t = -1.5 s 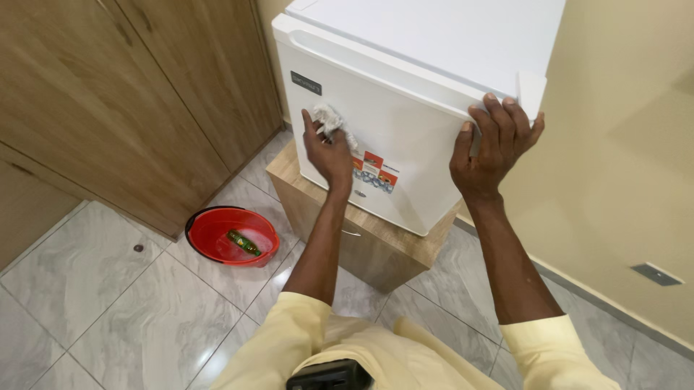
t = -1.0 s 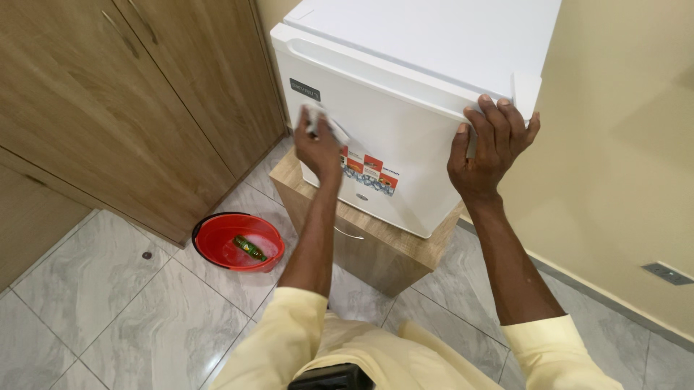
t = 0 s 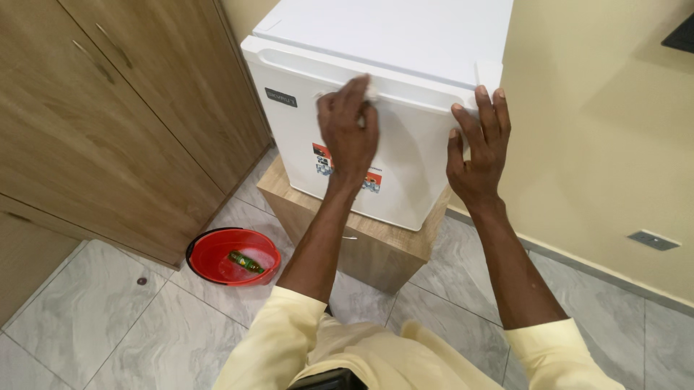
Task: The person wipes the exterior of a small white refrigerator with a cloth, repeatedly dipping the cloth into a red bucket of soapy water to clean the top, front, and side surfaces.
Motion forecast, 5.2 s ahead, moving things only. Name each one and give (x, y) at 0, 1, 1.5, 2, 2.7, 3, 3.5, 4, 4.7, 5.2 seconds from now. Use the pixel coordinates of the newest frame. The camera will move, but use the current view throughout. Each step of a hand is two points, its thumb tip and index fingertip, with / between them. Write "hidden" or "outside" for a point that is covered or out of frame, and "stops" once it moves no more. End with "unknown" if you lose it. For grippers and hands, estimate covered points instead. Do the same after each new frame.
white cloth: (363, 95) (399, 97) (401, 103) (293, 43) (402, 74) (308, 45) (391, 66) (455, 96) (362, 70) (422, 91)
left hand: (368, 109)/(369, 80) (398, 112)/(404, 84) (396, 116)/(404, 89) (283, 45)/(288, 30) (396, 74)/(406, 73) (301, 17)/(299, 21) (383, 58)/(381, 45) (427, 94)/(457, 75) (343, 68)/(352, 66) (405, 90)/(413, 88)

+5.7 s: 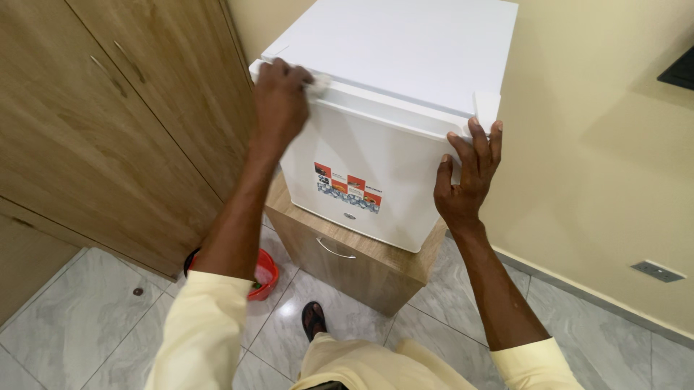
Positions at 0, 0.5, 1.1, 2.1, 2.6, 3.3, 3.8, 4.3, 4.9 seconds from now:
white cloth: (316, 83) (471, 135) (540, 126) (463, 98) (456, 107) (445, 209) (454, 217) (412, 263) (427, 199)
left hand: (297, 85)/(308, 82) (460, 125)/(470, 120) (474, 170)/(481, 157) (420, 138)/(418, 125) (421, 139)/(417, 125) (421, 138)/(418, 125) (417, 145)/(415, 134) (415, 151)/(414, 137) (360, 121)/(361, 98)
right hand: (450, 157)/(449, 137) (453, 163)/(504, 137) (541, 138)/(576, 114) (474, 105)/(466, 92) (462, 116)/(462, 102) (436, 217)/(445, 208) (445, 223)/(461, 217) (407, 263)/(419, 260) (419, 193)/(434, 201)

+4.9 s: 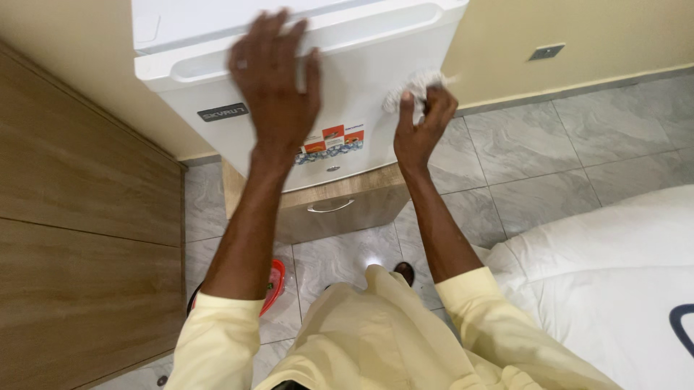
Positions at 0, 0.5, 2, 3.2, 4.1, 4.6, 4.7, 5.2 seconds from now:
white cloth: (415, 93) (381, 171) (342, 169) (350, 169) (282, 112) (284, 105) (326, 100) (240, 85)
left hand: (314, 51)/(300, 21) (253, 75)/(223, 47) (224, 69)/(203, 41) (235, 77)/(214, 48) (184, 77)/(204, 43) (201, 72)/(196, 42) (205, 69)/(196, 45) (189, 67)/(190, 46)
right hand: (406, 92)/(423, 91) (380, 168)/(386, 163) (339, 170)/(349, 168) (346, 170)/(357, 162) (275, 116)/(302, 106) (269, 122)/(278, 98) (314, 107)/(331, 92) (247, 95)/(235, 71)

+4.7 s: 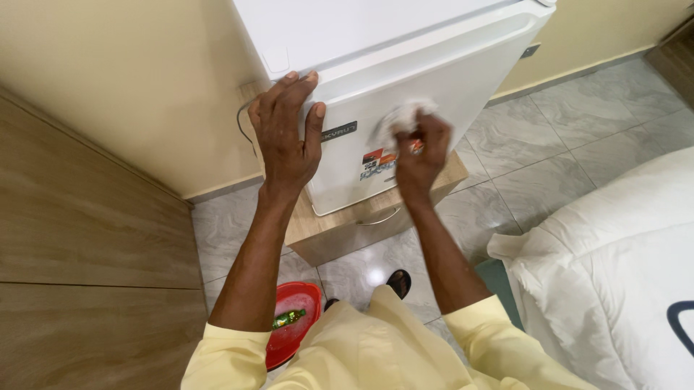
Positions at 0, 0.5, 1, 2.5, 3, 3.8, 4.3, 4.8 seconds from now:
white cloth: (407, 119) (339, 116) (518, 53) (430, 159) (417, 125) (382, 139) (405, 155) (371, 164)
right hand: (394, 128)/(412, 111) (342, 125)/(341, 103) (521, 61)/(542, 32) (425, 165)/(441, 154) (405, 138)/(417, 119) (364, 171)/(372, 138) (386, 165)/(410, 154) (351, 187)/(366, 163)

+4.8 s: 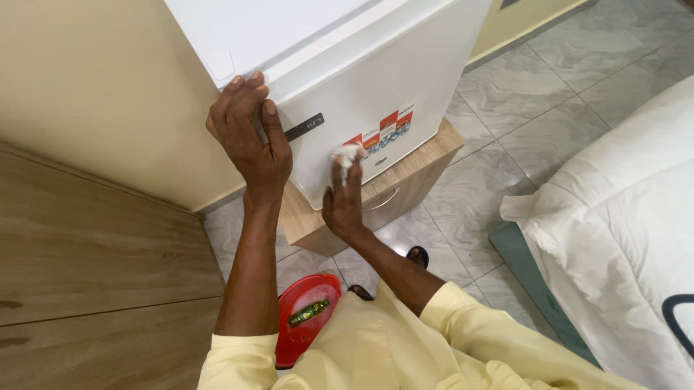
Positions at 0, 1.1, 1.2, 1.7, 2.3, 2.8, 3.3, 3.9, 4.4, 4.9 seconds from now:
white cloth: (348, 156) (397, 162) (408, 157) (412, 51) (412, 26) (280, 78) (290, 168) (299, 198) (323, 195) (311, 259)
left hand: (267, 101)/(266, 91) (273, 101)/(272, 94) (272, 101)/(272, 92) (268, 96)/(268, 89) (269, 104)/(269, 96) (298, 145)/(243, 118) (299, 208)/(259, 174) (276, 220)/(269, 205) (284, 225)/(284, 223) (286, 270)/(285, 259)
right hand: (332, 182)/(342, 156) (402, 154)/(428, 138) (413, 143)/(432, 131) (398, 89)/(399, 57) (435, 34)/(404, 26) (305, 102)/(261, 89) (295, 169)/(267, 188) (299, 214)/(290, 197) (314, 186)/(310, 179) (299, 256)/(298, 245)

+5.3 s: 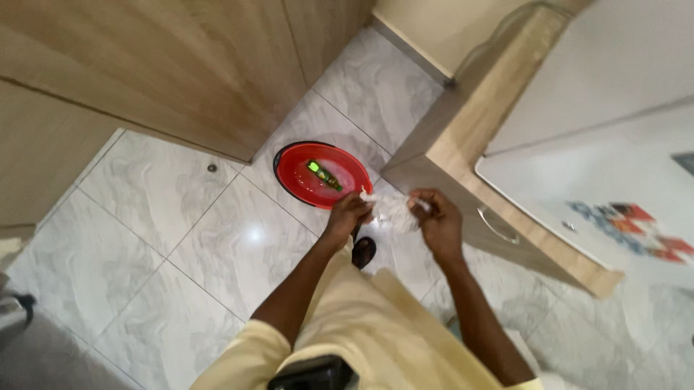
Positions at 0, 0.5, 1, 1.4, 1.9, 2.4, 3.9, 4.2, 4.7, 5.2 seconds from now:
white cloth: (390, 210) (336, 181) (321, 158) (321, 158) (313, 182) (311, 188) (252, 161) (250, 171) (243, 155) (248, 155)
red bucket with black handle: (322, 175) (322, 175) (312, 164) (292, 173) (284, 178) stops
left hand: (368, 203)/(367, 201) (299, 238)/(299, 233) (290, 229)/(291, 219) (296, 204)/(294, 202) (291, 201)/(291, 199) (288, 201)/(289, 200) (245, 160)/(235, 154) (239, 165)/(243, 154) (246, 163)/(243, 158) (241, 166)/(242, 161)
right hand: (411, 202)/(412, 194) (344, 191)/(347, 174) (324, 209)/(318, 197) (293, 217)/(289, 207) (314, 199)/(312, 189) (311, 211)/(311, 196) (247, 157)/(250, 145) (246, 159)/(247, 159) (231, 137)/(239, 153) (238, 135)/(243, 147)

